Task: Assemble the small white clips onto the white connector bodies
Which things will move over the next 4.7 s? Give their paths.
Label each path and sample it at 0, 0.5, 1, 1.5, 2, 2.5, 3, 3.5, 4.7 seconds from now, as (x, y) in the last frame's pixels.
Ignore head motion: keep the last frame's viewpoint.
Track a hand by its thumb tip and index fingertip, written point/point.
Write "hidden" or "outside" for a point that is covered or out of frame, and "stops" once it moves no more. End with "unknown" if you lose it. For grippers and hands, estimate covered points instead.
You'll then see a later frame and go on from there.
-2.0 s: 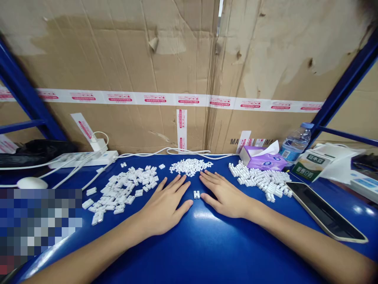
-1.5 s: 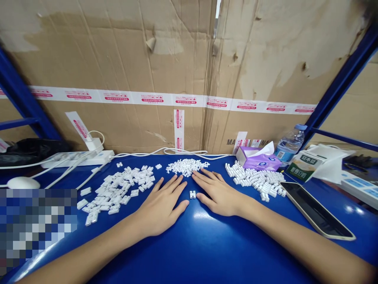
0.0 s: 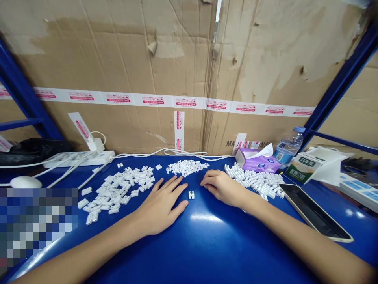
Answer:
left hand: (188, 202)/(189, 186) (187, 200)/(190, 192) (189, 198)/(192, 194) (187, 197)/(191, 196) (187, 197)/(190, 196) (188, 197)/(191, 195) (185, 199)/(188, 192) (186, 203)/(191, 188) (169, 178)/(171, 175)
right hand: (206, 185)/(198, 187) (196, 194)/(188, 197) (196, 195)/(188, 198) (198, 197)/(190, 203) (196, 200)/(191, 204) (195, 199)/(192, 194) (199, 196)/(195, 182) (199, 197)/(197, 177) (200, 197)/(196, 179)

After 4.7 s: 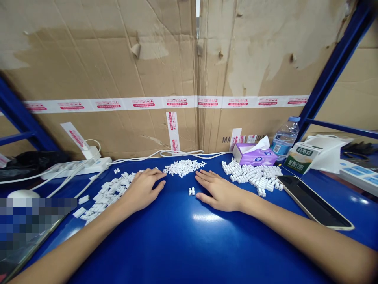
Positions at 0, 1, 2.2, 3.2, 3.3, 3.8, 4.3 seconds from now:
white H-shaped connector body: (191, 191) (191, 191) (188, 198) (188, 198) (188, 197) (188, 198) (192, 192)
left hand: (165, 180)/(168, 177) (169, 179)/(175, 178) (184, 196)/(189, 201) (186, 197)/(188, 201) (186, 198)/(189, 202) (187, 203)/(193, 203) (182, 197)/(185, 184)
right hand: (196, 197)/(193, 178) (196, 197)/(193, 179) (189, 202)/(186, 199) (190, 201)/(186, 198) (190, 201)/(186, 198) (191, 201)/(187, 198) (195, 197)/(191, 183)

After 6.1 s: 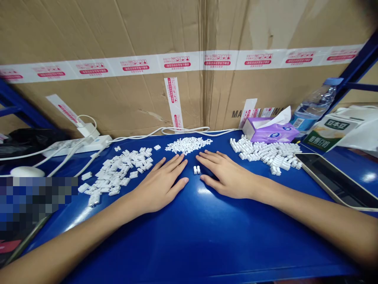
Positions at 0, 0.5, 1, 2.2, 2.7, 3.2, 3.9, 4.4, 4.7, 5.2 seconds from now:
white H-shaped connector body: (197, 170) (223, 161) (241, 154) hidden hidden hidden hidden hidden hidden hidden
white H-shaped connector body: hidden hidden hidden hidden (174, 174) (185, 175) (188, 179) stops
left hand: (188, 179)/(189, 162) (187, 179)/(189, 162) (187, 180)/(189, 163) (145, 162)/(149, 160) (173, 174)/(184, 174) (179, 178)/(188, 171) (182, 177)/(186, 165) (183, 179)/(184, 162) (180, 178)/(181, 158) (178, 177)/(184, 162)
right hand: (200, 178)/(194, 158) (223, 164)/(220, 167) (244, 158)/(238, 160) (217, 163)/(214, 162) (217, 163)/(213, 162) (217, 163)/(213, 162) (212, 164)/(207, 158) (201, 178)/(199, 156) (201, 175)/(198, 157) (202, 154)/(199, 155)

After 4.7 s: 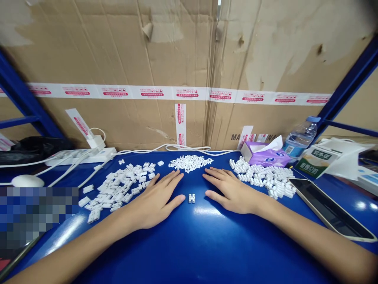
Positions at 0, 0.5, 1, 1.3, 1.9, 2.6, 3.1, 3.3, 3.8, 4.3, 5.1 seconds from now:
small white clip: hidden hidden hidden hidden hidden (210, 178) (206, 185) (204, 188) (199, 196) (194, 200) (196, 204)
left hand: (184, 196)/(185, 175) (183, 195)/(189, 180) (188, 206)/(194, 195) (188, 205)/(193, 200) (188, 205)/(192, 201) (188, 203)/(192, 200) (188, 205)/(193, 201) (189, 205)/(192, 201) (190, 204)/(193, 199) (190, 203)/(190, 202) (190, 203)/(192, 202)
right hand: (204, 194)/(201, 175) (205, 173)/(201, 174) (200, 170)/(198, 170) (202, 172)/(201, 175) (206, 173)/(201, 173) (215, 178)/(204, 171) (214, 179)/(206, 180) (214, 182)/(207, 185) (199, 198)/(199, 200) (202, 199)/(196, 205) (197, 213)/(194, 205)

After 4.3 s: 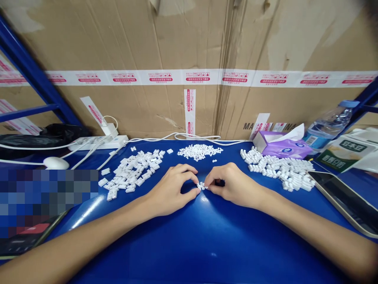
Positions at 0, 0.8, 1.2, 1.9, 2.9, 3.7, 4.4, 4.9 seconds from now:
white H-shaped connector body: (201, 186) (202, 188) (202, 186) (202, 189) (202, 189) (203, 188) (212, 183) (212, 183)
small white clip: (204, 186) (205, 190) (206, 188) (205, 188) (203, 188) (205, 188) (215, 183) (215, 183)
left hand: (199, 189)/(199, 188) (199, 188)/(201, 188) (199, 189)/(201, 188) (199, 191)/(206, 189) (199, 191)/(204, 190) (199, 191)/(205, 189) (199, 191)/(202, 185) (199, 190)/(203, 171)
right hand: (211, 186)/(205, 190) (206, 198)/(204, 190) (210, 193)/(206, 188) (206, 192)/(202, 190) (203, 195)/(204, 191) (204, 195)/(204, 190) (217, 169)/(217, 172) (219, 171)/(217, 156)

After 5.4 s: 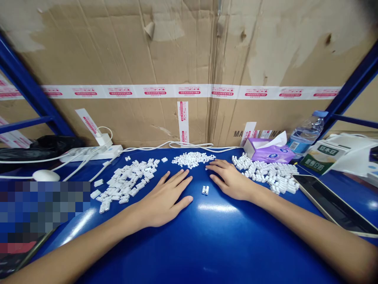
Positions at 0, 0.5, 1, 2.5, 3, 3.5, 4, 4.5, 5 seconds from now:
white H-shaped connector body: (205, 190) (205, 190) (204, 191) (200, 193) (199, 194) (198, 194) (198, 194) (198, 194) (202, 186)
small white clip: (207, 190) (207, 190) (206, 191) (202, 193) (200, 193) (200, 194) (199, 193) (200, 194) (204, 186)
small white clip: (207, 169) (194, 179) (190, 183) (194, 196) (196, 196) (196, 196) (196, 195) (197, 194) (201, 186)
left hand: (192, 198)/(196, 180) (190, 192)/(194, 179) (187, 188)/(191, 187) (193, 193)/(197, 199) (195, 191)/(199, 197) (195, 190)/(198, 197) (194, 190)/(195, 192) (195, 193)/(197, 196) (191, 189)/(194, 178)
right hand: (211, 176)/(204, 168) (207, 183)/(192, 178) (201, 198)/(202, 188) (206, 197)/(200, 195) (204, 199)/(203, 193) (203, 198)/(205, 193) (202, 198)/(205, 194) (203, 198)/(206, 192) (207, 189)/(204, 184)

